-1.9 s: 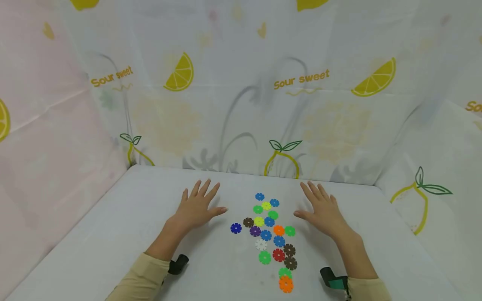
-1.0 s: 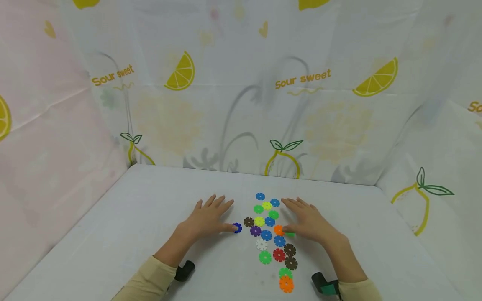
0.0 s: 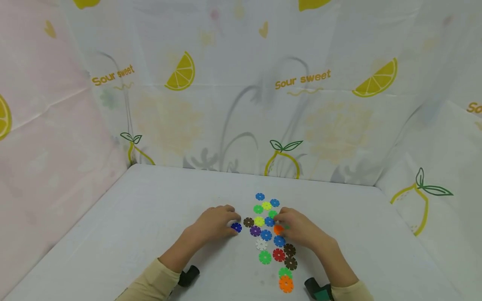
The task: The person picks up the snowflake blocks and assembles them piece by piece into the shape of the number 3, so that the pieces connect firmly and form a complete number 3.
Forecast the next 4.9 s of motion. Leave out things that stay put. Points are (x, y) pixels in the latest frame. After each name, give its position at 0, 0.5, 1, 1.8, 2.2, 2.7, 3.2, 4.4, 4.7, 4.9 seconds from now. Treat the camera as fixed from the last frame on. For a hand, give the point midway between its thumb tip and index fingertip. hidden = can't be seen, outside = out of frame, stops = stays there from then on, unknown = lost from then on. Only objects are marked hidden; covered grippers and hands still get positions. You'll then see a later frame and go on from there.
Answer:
dark blue snowflake block: (236, 227) (237, 227) (234, 226) (234, 226) (238, 227) (245, 221) (249, 219) stops
orange snowflake block: (278, 230) (279, 229) (279, 229) (278, 229) (275, 224) (271, 219) (267, 216) (261, 214) stops
left hand: (234, 229) (234, 230) (231, 229) (230, 230) (233, 229) (240, 221) (245, 219) stops
right hand: (271, 230) (272, 232) (275, 231) (275, 228) (272, 225) (268, 221) (263, 219) (258, 218) stops

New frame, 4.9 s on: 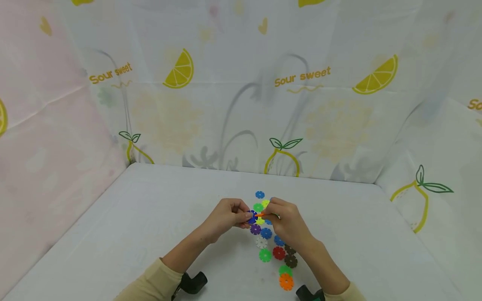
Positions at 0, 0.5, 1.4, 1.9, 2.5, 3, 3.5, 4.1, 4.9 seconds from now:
blue snowflake block: (266, 233) (266, 233) (266, 233) (266, 233) (266, 233) (264, 236) (266, 236) (266, 224) (269, 208)
right hand: (259, 219) (258, 219) (260, 217) (263, 216) (260, 233) (258, 237) (261, 238) (262, 225) (266, 210)

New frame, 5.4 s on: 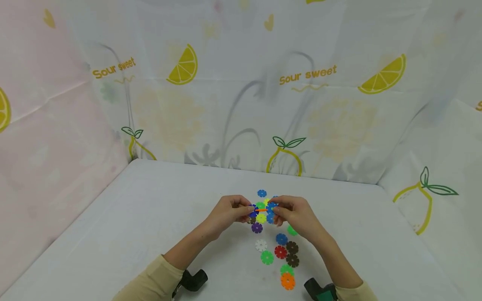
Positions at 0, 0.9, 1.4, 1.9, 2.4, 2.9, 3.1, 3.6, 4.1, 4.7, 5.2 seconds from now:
blue snowflake block: (271, 208) (269, 206) (269, 206) (268, 207) (268, 204) stops
blue snowflake block: (281, 239) (281, 239) (281, 239) (281, 239) (281, 239) (281, 239) (281, 239) (281, 241) (279, 227) (277, 209) (276, 206)
right hand: (267, 208) (265, 204) (264, 204) (264, 204) (270, 206) (272, 231) (273, 238) (275, 243) (275, 230) (274, 213) (272, 212)

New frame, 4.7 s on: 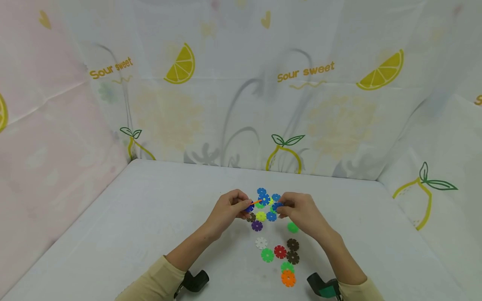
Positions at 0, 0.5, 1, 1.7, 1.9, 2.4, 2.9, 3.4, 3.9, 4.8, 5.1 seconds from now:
dark blue snowflake block: (249, 208) (250, 210) (249, 215) (247, 220) stops
orange snowflake block: (256, 202) (257, 204) (256, 207) (253, 213) stops
blue snowflake block: (264, 199) (264, 201) (263, 204) (262, 209) (262, 209) (262, 208) (261, 208) (261, 210) (260, 206) stops
blue snowflake block: (276, 207) (275, 204) (272, 206) (268, 210) (268, 209) (268, 209) (267, 208) (267, 210) (266, 206) stops
left hand: (247, 203) (248, 205) (251, 207) (254, 211) (253, 211) (254, 210) (254, 210) (253, 211) (253, 208) stops
right hand: (273, 211) (272, 210) (268, 211) (264, 213) (264, 212) (263, 212) (263, 212) (264, 213) (263, 210) (281, 216) (286, 225)

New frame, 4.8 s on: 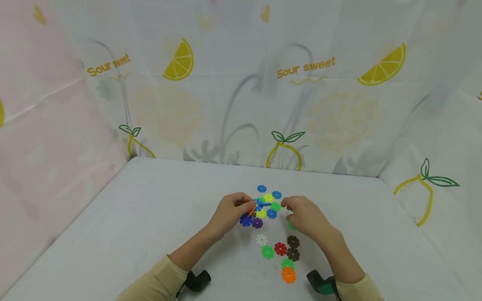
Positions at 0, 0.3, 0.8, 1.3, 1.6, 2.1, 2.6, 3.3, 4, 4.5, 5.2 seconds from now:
dark blue snowflake block: (246, 220) (245, 220) (245, 219) (244, 219) (244, 218) (245, 219) (245, 221) (244, 221) (253, 235) (253, 241) (249, 243)
orange snowflake block: (252, 211) (251, 211) (251, 210) (250, 209) (250, 209) (251, 210) (251, 212) (250, 212) (256, 226) (255, 232) (250, 233)
blue snowflake block: (258, 205) (258, 204) (258, 203) (257, 203) (256, 202) (258, 203) (258, 206) (258, 206) (259, 219) (257, 223) (250, 222)
blue snowflake block: (267, 204) (266, 203) (266, 202) (266, 202) (265, 201) (266, 203) (266, 204) (265, 205) (264, 213) (261, 214) (256, 216)
green snowflake block: (291, 226) (290, 223) (288, 222) (283, 211) (279, 205) (275, 204) (275, 204) (273, 205) (273, 210) (271, 212) (264, 208)
left hand: (251, 205) (251, 205) (251, 203) (250, 203) (250, 202) (252, 204) (253, 205) (253, 205) (260, 211) (262, 214) (258, 211)
right hand: (281, 213) (286, 222) (284, 225) (279, 211) (277, 206) (273, 205) (270, 204) (268, 204) (271, 206) (270, 210) (279, 226)

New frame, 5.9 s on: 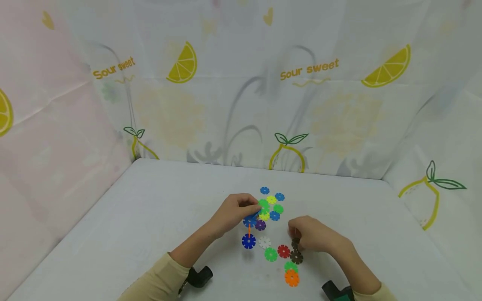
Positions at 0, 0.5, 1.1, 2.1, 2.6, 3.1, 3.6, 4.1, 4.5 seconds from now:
dark blue snowflake block: (249, 242) (248, 242) (248, 244) (252, 250) (251, 249) (252, 252) (254, 247) stops
green snowflake block: (264, 207) (263, 207) (264, 209) (269, 215) (268, 215) (265, 215) (263, 211) stops
brown snowflake block: (296, 243) (289, 234) (281, 212) (277, 215) (275, 215) (272, 213) (270, 207) stops
red snowflake block: (283, 251) (283, 251) (283, 251) (283, 251) (283, 251) (283, 251) (283, 251) (282, 249) (280, 235)
right hand: (292, 245) (286, 236) (278, 217) (271, 219) (270, 218) (271, 218) (273, 230) (271, 252) (272, 242)

